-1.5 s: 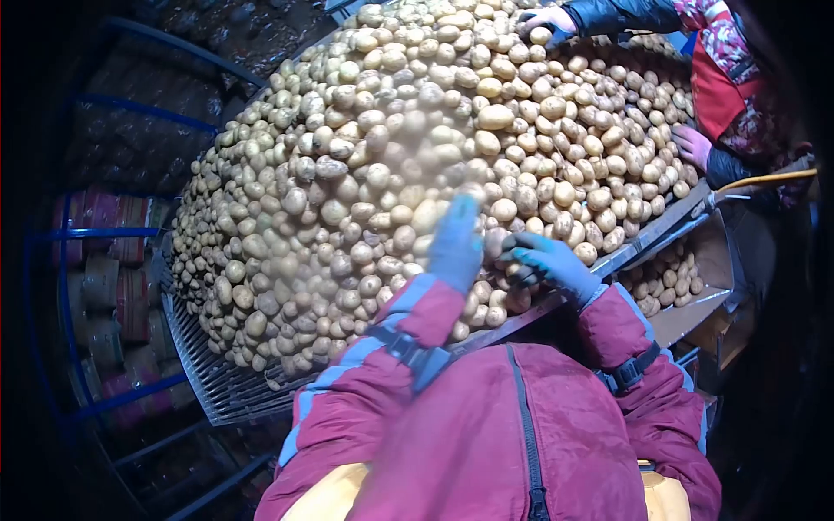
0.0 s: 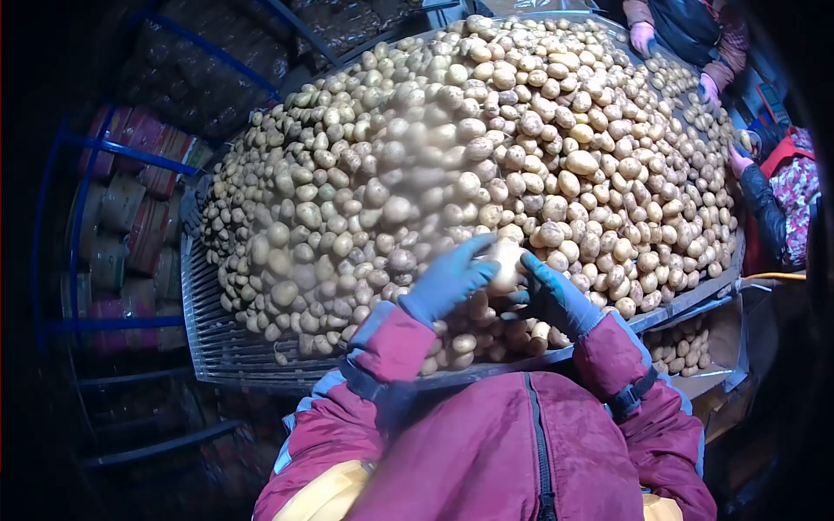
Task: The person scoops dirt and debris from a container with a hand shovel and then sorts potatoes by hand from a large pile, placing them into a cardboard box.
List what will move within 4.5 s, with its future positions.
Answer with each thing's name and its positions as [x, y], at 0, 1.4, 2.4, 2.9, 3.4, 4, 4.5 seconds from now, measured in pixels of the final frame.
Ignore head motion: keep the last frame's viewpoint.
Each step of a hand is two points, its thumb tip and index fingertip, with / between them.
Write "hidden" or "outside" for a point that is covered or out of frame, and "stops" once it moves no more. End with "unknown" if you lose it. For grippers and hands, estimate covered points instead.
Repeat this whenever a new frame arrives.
large round potato: [503, 264] [565, 316] [635, 396] [679, 482] hidden hidden hidden
pale yellow potato: hidden [447, 133] [665, 388] [695, 459] hidden hidden hidden
left hand: [488, 262]/[485, 234] [453, 141]/[443, 127] [652, 355]/[652, 333] [676, 384]/[677, 367] [632, 287]/[630, 268] [494, 238]/[496, 209] [454, 181]/[448, 169]
right hand: [529, 258]/[506, 263] [567, 280]/[546, 283] [650, 360]/[633, 350] [693, 462]/[699, 453] [685, 350]/[674, 344] [575, 276]/[564, 278] [574, 284]/[563, 288]

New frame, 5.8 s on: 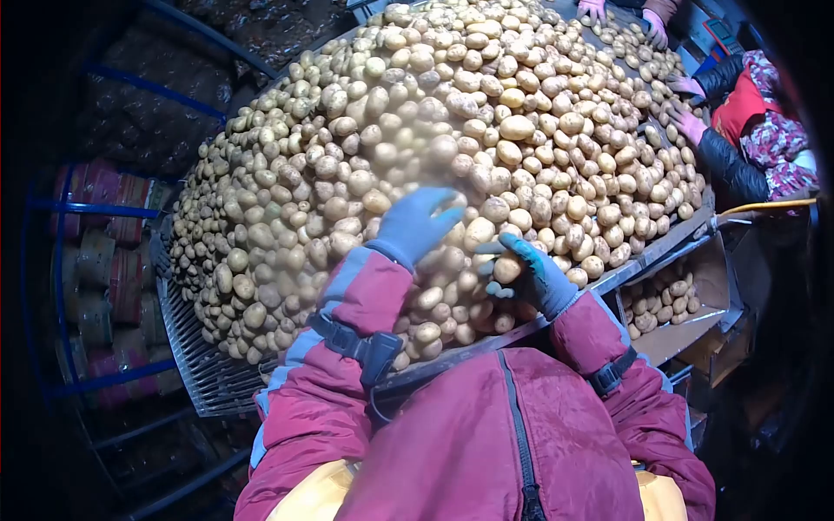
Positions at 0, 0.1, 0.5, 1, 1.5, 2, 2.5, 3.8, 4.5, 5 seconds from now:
small oval potato: [507, 268] [516, 275] [540, 276] [571, 298] [670, 338] hidden hidden hidden hidden hidden
pale round potato: hidden hidden hidden [504, 228] [667, 303] hidden hidden hidden hidden hidden
tan oval potato: hidden hidden hidden hidden hidden [474, 219] [519, 298] [565, 305] [630, 295] [687, 324]
pale round potato: hidden hidden hidden hidden hidden hidden hidden hidden [595, 207] [680, 300]
left hand: [464, 217]/[458, 199] [460, 225]/[458, 208] [463, 243]/[469, 218] [514, 243]/[510, 204] [480, 244]/[468, 217] [481, 218]/[483, 214] [429, 282]/[422, 250] [482, 187]/[485, 162] [611, 211]/[603, 195] [569, 230]/[564, 214]
right hand: [509, 234]/[480, 250] [511, 244]/[486, 258] [541, 243]/[510, 250] [568, 258]/[540, 258] [677, 302]/[666, 290] [595, 270]/[574, 264] [503, 287]/[494, 287] [557, 271]/[535, 278] [636, 258]/[610, 255] [687, 293]/[679, 282]

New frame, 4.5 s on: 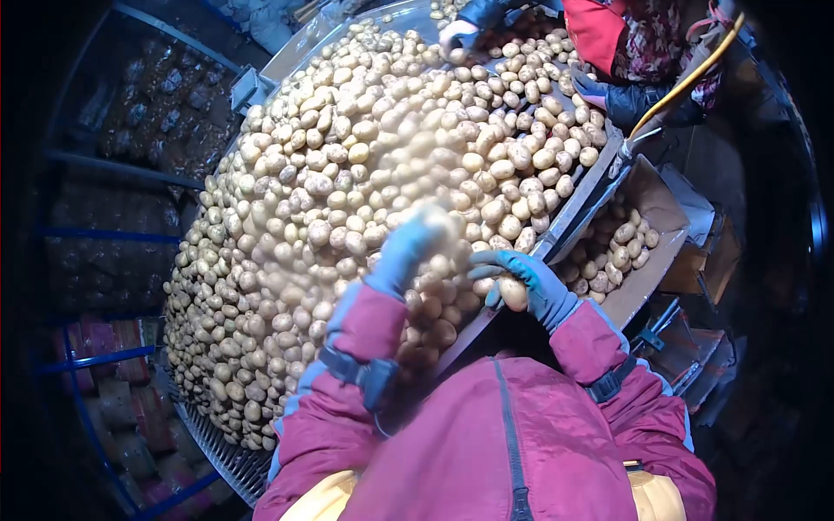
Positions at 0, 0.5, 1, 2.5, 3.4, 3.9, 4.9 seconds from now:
tan oval potato: [513, 294] [621, 280] hidden hidden hidden hidden hidden
pale round potato: [440, 228] [601, 260] hidden hidden hidden hidden hidden
left hand: [450, 227]/[452, 208] [431, 258]/[426, 243] [412, 191]/[413, 187] [445, 238]/[429, 212] [460, 241]/[436, 212] [421, 152]/[412, 143] [477, 219]/[468, 207]
right hand: [499, 257]/[477, 264] [604, 251]/[593, 242] [547, 245]/[532, 250] [642, 330]/[630, 324] [599, 269]/[577, 268] [563, 243]/[542, 246] [490, 210]/[472, 227]

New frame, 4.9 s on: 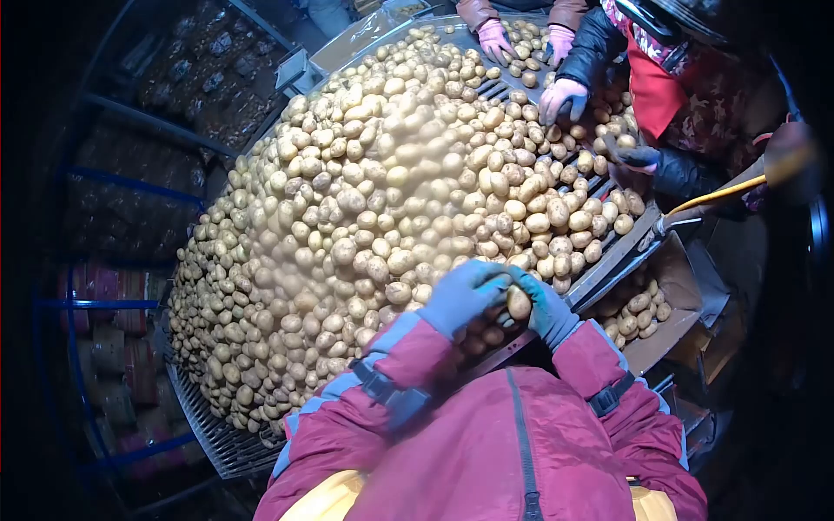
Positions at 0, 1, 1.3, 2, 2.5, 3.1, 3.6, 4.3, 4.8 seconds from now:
golden oval potato: [519, 302] [558, 323] [566, 320] [572, 333] [587, 349] [652, 412] [661, 420] [666, 413] [665, 399]
round tan potato: hidden hidden hidden hidden [563, 303] [644, 366] [678, 396] hidden hidden
left hand: [502, 281]/[497, 263] [575, 235]/[578, 201] [497, 207]/[492, 191] [518, 172]/[520, 169] [567, 301]/[572, 285] [625, 378]/[630, 355] [604, 358]/[605, 350] [606, 361]/[604, 353] [600, 356]/[599, 350]
right hand: [517, 271]/[496, 281] [568, 302]/[550, 300] [570, 301]/[550, 298] [581, 311]/[557, 308] [598, 316]/[571, 319] [677, 387]/[656, 382] [686, 403]/[668, 393] [682, 393]/[673, 379] [687, 384]/[671, 371]

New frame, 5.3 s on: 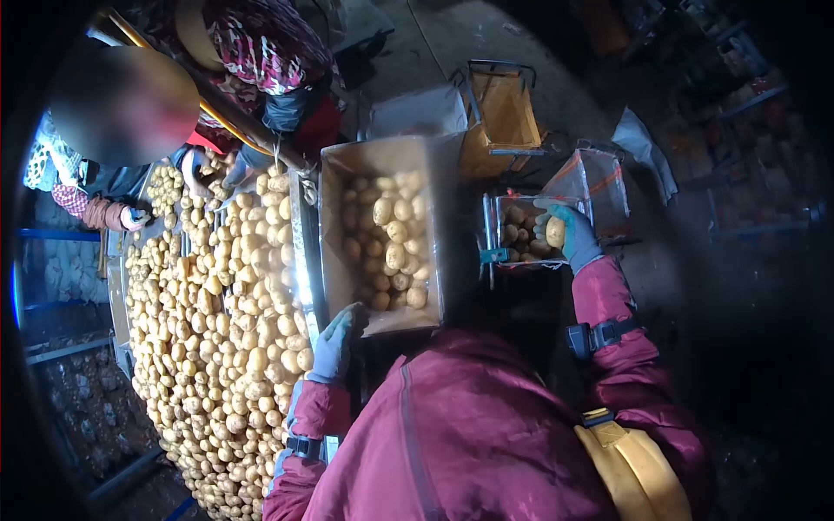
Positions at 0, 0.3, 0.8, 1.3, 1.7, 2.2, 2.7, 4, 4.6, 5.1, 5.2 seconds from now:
golden oval potato: [556, 232] [520, 247] [506, 113] hidden hidden hidden hidden hidden hidden hidden hidden
left hand: [348, 315]/[359, 306] [346, 316]/[356, 305] [309, 330]/[312, 316] [273, 369]/[237, 361] [241, 308]/[205, 301] [192, 355]/[168, 355] [235, 361]/[210, 350] [220, 403]/[210, 398] [215, 355]/[209, 344] [224, 359]/[218, 348] [226, 360]/[218, 349]
right hand: [549, 206]/[534, 206] [514, 216]/[496, 226] [536, 102]/[526, 105] [317, 269]/[319, 285] [263, 323]/[271, 336] [270, 326]/[279, 341] [266, 341]/[276, 355] [262, 369]/[274, 379] [277, 350]/[289, 363] [289, 345]/[295, 356] [288, 346]/[293, 358]

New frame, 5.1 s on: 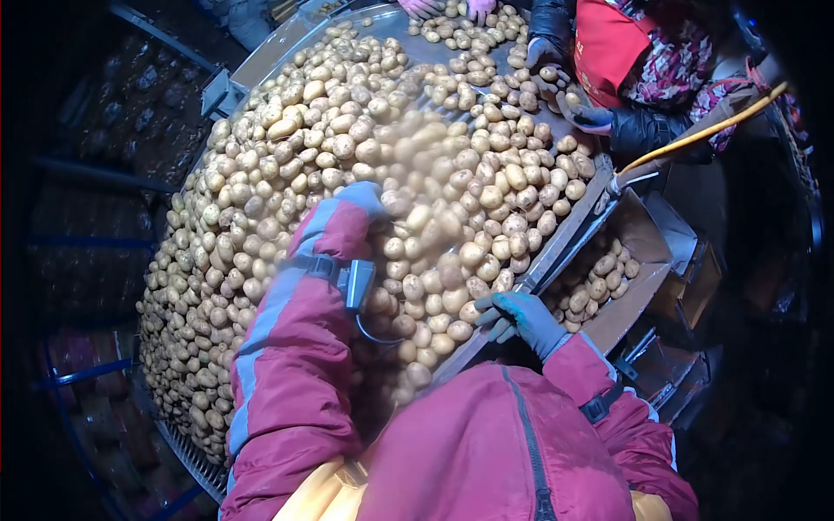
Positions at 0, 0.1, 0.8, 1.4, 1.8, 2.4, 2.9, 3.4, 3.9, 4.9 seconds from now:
pale oblong potato: hidden hidden hidden [459, 265] [516, 344] [595, 338] [608, 347] [611, 355] [567, 330] [463, 302]
left hand: [385, 223]/[379, 203] [384, 226]/[378, 204] [392, 218]/[389, 204] [456, 262]/[461, 246] [501, 337]/[509, 326] [583, 346]/[588, 321] [597, 350]/[603, 329] [599, 367]/[602, 358] [541, 351]/[544, 348] [456, 309]/[447, 272]
right hand: [499, 298]/[481, 307] [498, 299]/[480, 307] [491, 298]/[474, 307] [508, 301]/[487, 293] [528, 350]/[512, 350] [603, 360]/[598, 329] [610, 362]/[613, 332] [613, 369]/[611, 341] [566, 339]/[561, 323] [464, 282]/[450, 281]

